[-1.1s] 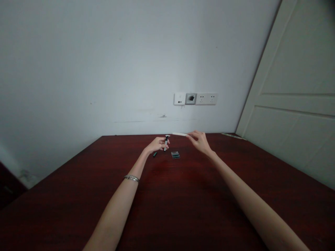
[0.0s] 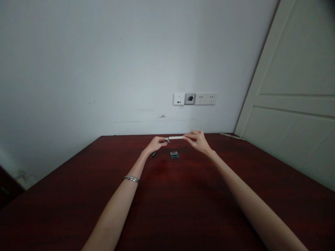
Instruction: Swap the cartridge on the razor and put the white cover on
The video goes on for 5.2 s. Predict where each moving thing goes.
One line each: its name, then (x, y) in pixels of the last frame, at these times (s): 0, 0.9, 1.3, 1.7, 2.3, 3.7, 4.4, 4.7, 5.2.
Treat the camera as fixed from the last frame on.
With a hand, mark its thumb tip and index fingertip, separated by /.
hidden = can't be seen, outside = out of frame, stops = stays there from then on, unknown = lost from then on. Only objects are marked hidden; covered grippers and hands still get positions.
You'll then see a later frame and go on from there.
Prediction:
white toothbrush: (183, 137) (182, 137) (181, 138) (182, 135) (176, 143) (175, 142) (170, 147) stops
right hand: (184, 138)/(182, 138) (183, 138)/(182, 138) (182, 139)/(180, 138) (181, 136)/(181, 138) (175, 141)/(174, 143) (173, 141)/(172, 143) (170, 147)/(169, 149) stops

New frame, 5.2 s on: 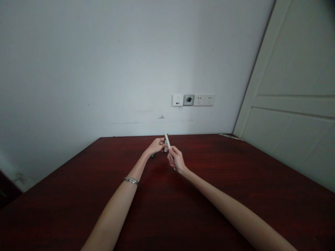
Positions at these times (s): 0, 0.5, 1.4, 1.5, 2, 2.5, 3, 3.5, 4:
white toothbrush: (170, 148) (179, 142) (181, 140) (181, 140) (177, 143) stops
right hand: (169, 148)/(168, 150) (180, 142)/(177, 143) (182, 141)/(181, 141) (182, 140)/(181, 142) (177, 140)/(182, 148) (178, 140)/(181, 146) (180, 138)/(182, 145) (178, 138)/(178, 148) (178, 138)/(178, 147)

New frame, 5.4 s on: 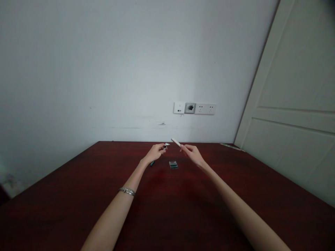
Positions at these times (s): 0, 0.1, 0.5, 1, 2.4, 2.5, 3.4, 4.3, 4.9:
white toothbrush: (180, 146) (178, 147) (176, 152) (175, 154) (176, 150) (177, 149) (178, 150) (180, 146) (175, 149)
right hand: (182, 146)/(181, 153) (179, 148)/(178, 153) (175, 150)/(173, 151) (173, 151)/(172, 154) (177, 151)/(174, 151) (178, 150)/(175, 150) (179, 150)/(178, 153) (181, 147)/(178, 146) (176, 149)/(173, 143)

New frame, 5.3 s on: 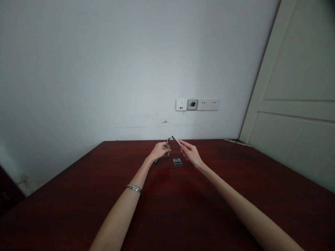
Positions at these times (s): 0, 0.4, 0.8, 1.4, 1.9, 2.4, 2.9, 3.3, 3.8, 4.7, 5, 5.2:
gray and black razor handle: (168, 148) (169, 147) (169, 148) (169, 148) (169, 148) (169, 149) (169, 149) (168, 149) (168, 146) (166, 141) stops
white toothbrush: (181, 146) (184, 145) (183, 149) (179, 153) (179, 152) (178, 153) (181, 148) (185, 149) (187, 149) (176, 173) (177, 175) (179, 177)
left hand: (171, 151)/(170, 150) (171, 151)/(169, 150) (170, 150)/(171, 149) (171, 151)/(172, 149) (171, 151)/(172, 148) (171, 151)/(172, 150) (171, 151)/(171, 149) (170, 152)/(172, 150) (170, 148)/(172, 145) (168, 144)/(168, 142) stops
right hand: (181, 145)/(178, 140) (184, 145)/(181, 140) (182, 146)/(181, 146) (178, 149)/(176, 150) (177, 149)/(175, 150) (175, 150)/(174, 150) (180, 147)/(179, 147) (184, 145)/(182, 146) (184, 144)/(183, 142) (177, 173)/(172, 171) (179, 175)/(175, 175) (180, 177)/(176, 176)

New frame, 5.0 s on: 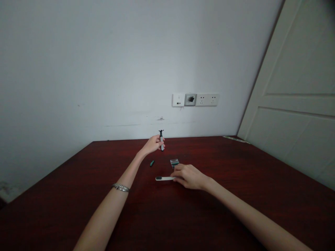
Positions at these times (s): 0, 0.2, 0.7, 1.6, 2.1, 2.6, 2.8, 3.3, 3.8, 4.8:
gray and black razor handle: (162, 140) (162, 140) (161, 141) (163, 144) (164, 144) (164, 144) (163, 146) (161, 146) (165, 148) (164, 147)
razor blade cartridge: (174, 162) (174, 162) (174, 162) (174, 162) (175, 163) (174, 162) (174, 163) (174, 160) (174, 148) (171, 147)
left hand: (163, 143)/(164, 141) (163, 143)/(164, 141) (163, 143)/(164, 141) (164, 146)/(166, 144) (165, 146)/(167, 144) (164, 148)/(167, 145) (164, 149)/(166, 146) (164, 149)/(164, 147) (169, 149)/(168, 150) (168, 148)/(167, 149)
right hand: (176, 180)/(171, 179) (177, 182)/(172, 181) (178, 181)/(172, 181) (179, 161)/(177, 161) (178, 163)/(176, 164) (177, 164)/(175, 164) (176, 163)/(175, 164) (176, 158)/(176, 161) (176, 146)/(174, 149) (174, 148)/(171, 147)

